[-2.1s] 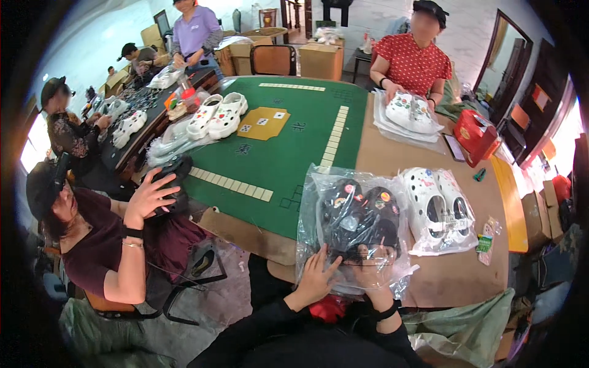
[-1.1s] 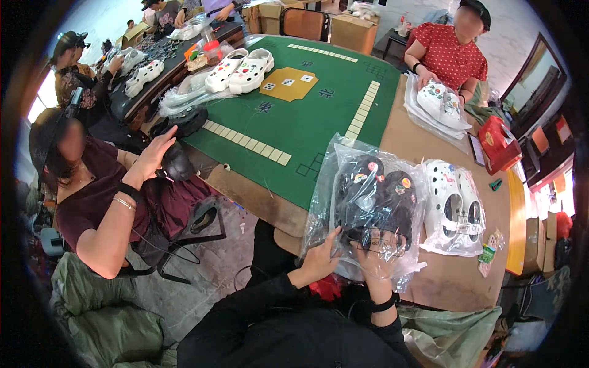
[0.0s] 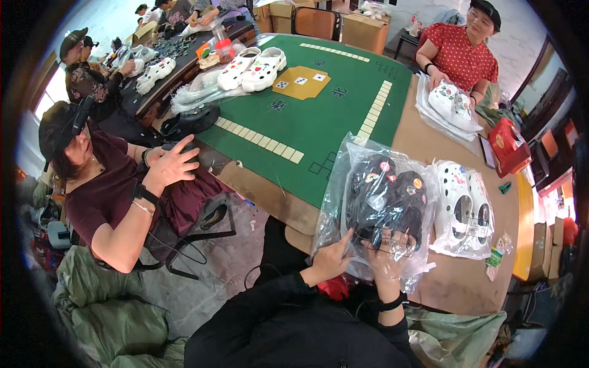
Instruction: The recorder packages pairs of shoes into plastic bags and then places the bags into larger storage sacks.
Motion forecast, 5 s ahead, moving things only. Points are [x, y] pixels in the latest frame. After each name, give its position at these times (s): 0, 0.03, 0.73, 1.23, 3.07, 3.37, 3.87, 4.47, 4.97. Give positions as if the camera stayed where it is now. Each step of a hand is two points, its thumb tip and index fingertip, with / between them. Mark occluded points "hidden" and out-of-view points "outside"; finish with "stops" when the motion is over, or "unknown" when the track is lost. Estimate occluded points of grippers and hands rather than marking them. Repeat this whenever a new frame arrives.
left hand: [349, 257]/[348, 227] [349, 257]/[348, 227] [349, 255]/[350, 227] [350, 257]/[350, 228] [356, 245]/[364, 223] [347, 253]/[358, 230] [336, 253]/[355, 226] [340, 252]/[353, 222] [348, 261]/[359, 229]
right hand: [366, 242]/[386, 229] [366, 242]/[386, 229] [366, 242]/[388, 230] [366, 243]/[386, 231] [375, 258]/[389, 246] [372, 241]/[387, 227] [384, 258]/[417, 239] [384, 255]/[419, 239] [383, 250]/[412, 233]

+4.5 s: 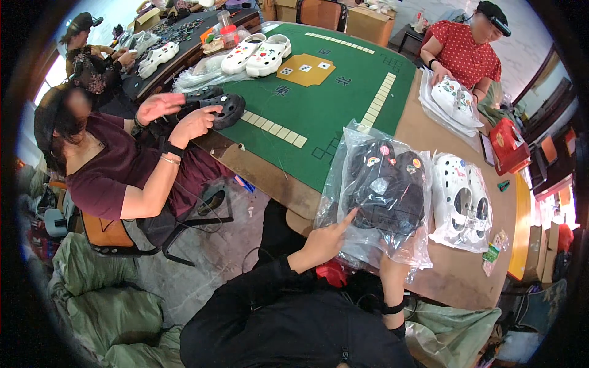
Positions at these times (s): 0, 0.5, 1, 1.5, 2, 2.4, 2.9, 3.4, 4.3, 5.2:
left hand: [339, 238]/[354, 209] [348, 247]/[360, 215] [345, 250]/[359, 219] [346, 251]/[359, 219] [346, 252]/[358, 219] [347, 252]/[358, 219] [340, 248]/[351, 217] [331, 245]/[344, 219] [331, 250]/[347, 225] [334, 258]/[352, 237]
right hand: [383, 243]/[418, 229] [382, 239]/[411, 223] [388, 232]/[412, 218] [386, 232]/[412, 218] [384, 233]/[401, 221] [384, 234]/[404, 219] [385, 234]/[416, 219] [377, 249]/[411, 230] [363, 233]/[383, 210] [365, 241]/[381, 224]

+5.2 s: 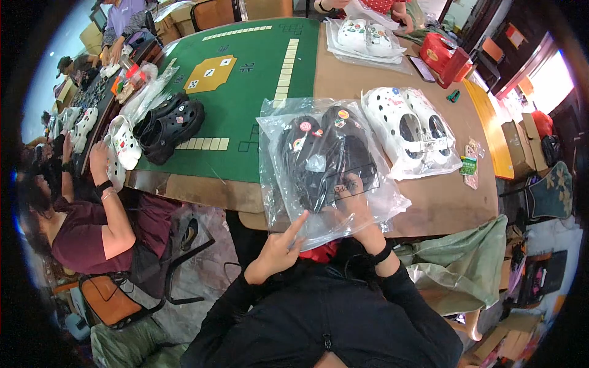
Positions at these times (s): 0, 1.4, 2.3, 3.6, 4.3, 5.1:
pair of black clogs in a clear plastic bag: [328, 160] [317, 153] [322, 150] [321, 153] [320, 152] [330, 149]
left hand: [301, 238]/[306, 212] [270, 217]/[274, 200] [276, 231]/[273, 209] outside outside [306, 217]/[296, 185]
right hand: [326, 209]/[334, 186] [359, 220]/[364, 204] [381, 190]/[380, 190] [347, 206]/[333, 203] [338, 205]/[326, 206] [360, 189]/[344, 192]

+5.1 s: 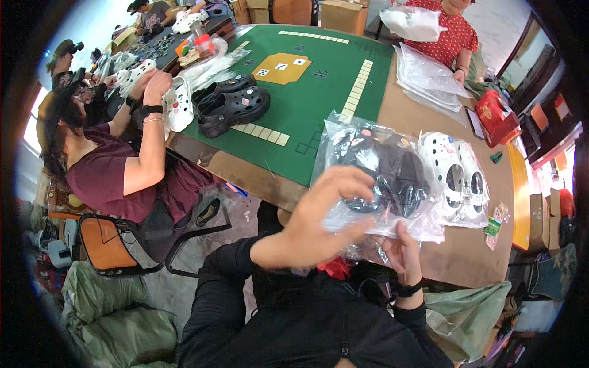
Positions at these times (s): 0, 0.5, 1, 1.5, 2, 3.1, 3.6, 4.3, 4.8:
pair of black clogs in a clear plastic bag: [384, 177] [383, 189] [386, 190] [387, 191] [390, 186] [375, 184] [505, 247] [465, 344] [443, 313]
green woven storage sack: [466, 320] [466, 320] [466, 320] [466, 320] [466, 320] [466, 320] [477, 335] [453, 311] [465, 324]
left hand: [365, 232]/[370, 202] [346, 195]/[359, 201] [370, 233]/[374, 217] [373, 253]/[374, 230] [359, 252]/[367, 246] [339, 222]/[338, 210] [411, 294]/[417, 288] [421, 290]/[434, 284] [426, 296]/[445, 288]
right hand: [399, 221]/[384, 220] [395, 237]/[385, 231] [402, 233]/[388, 230] [386, 233]/[381, 227] [394, 231]/[394, 223] [396, 234]/[394, 233] [466, 305]/[464, 299] [456, 357]/[465, 363] [433, 320]/[443, 324]

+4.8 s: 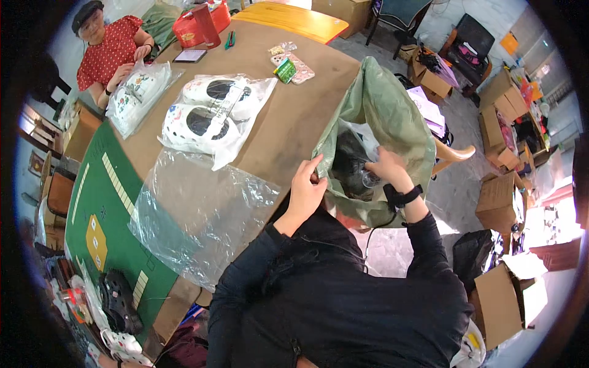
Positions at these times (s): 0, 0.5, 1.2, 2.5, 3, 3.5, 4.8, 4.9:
pair of black clogs in a clear plastic bag: [354, 161] [347, 175] hidden hidden hidden hidden hidden hidden
pair of white clogs in a clear plastic bag: [216, 115] [216, 115] [216, 115] [330, 133] [354, 160] [347, 160] hidden hidden
green woven storage sack: [379, 138] [369, 135] [366, 131] [341, 181] [345, 150] [328, 166] [234, 262] [234, 262]
left hand: [322, 180]/[321, 155] [314, 175]/[312, 152] [312, 194]/[314, 170] [310, 189]/[299, 164] [314, 188]/[297, 161] [310, 192]/[300, 165] [230, 247]/[215, 234] [229, 247]/[213, 234]
right hand: [366, 165]/[379, 150] [388, 155]/[396, 127] [267, 144]/[271, 121] [394, 115]/[385, 96] [363, 139]/[372, 133] [357, 144]/[360, 139] [193, 206]/[187, 193] [186, 208]/[179, 195]

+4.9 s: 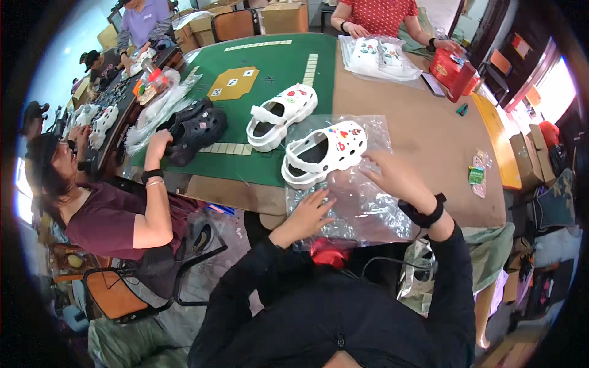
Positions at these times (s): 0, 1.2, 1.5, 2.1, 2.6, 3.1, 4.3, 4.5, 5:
white clog with colorful charms: [282, 117] [276, 118] [281, 116] [318, 137] [361, 150] [361, 149] [350, 123] stops
white clog with colorful charms: [325, 154] [298, 144] [302, 144] [357, 157] [396, 167] [396, 166] [354, 160] stops
left hand: [331, 220]/[334, 200] [335, 217]/[334, 197] [336, 217]/[337, 196] [331, 217]/[332, 198] [338, 208]/[337, 188] stops
right hand: [364, 171]/[366, 158] [297, 121]/[294, 118] [305, 120]/[302, 118] [354, 143]/[347, 135] [390, 154]/[380, 144] [387, 154]/[377, 144] [377, 132]/[379, 124] [398, 160]/[400, 153] [385, 196]/[393, 193]

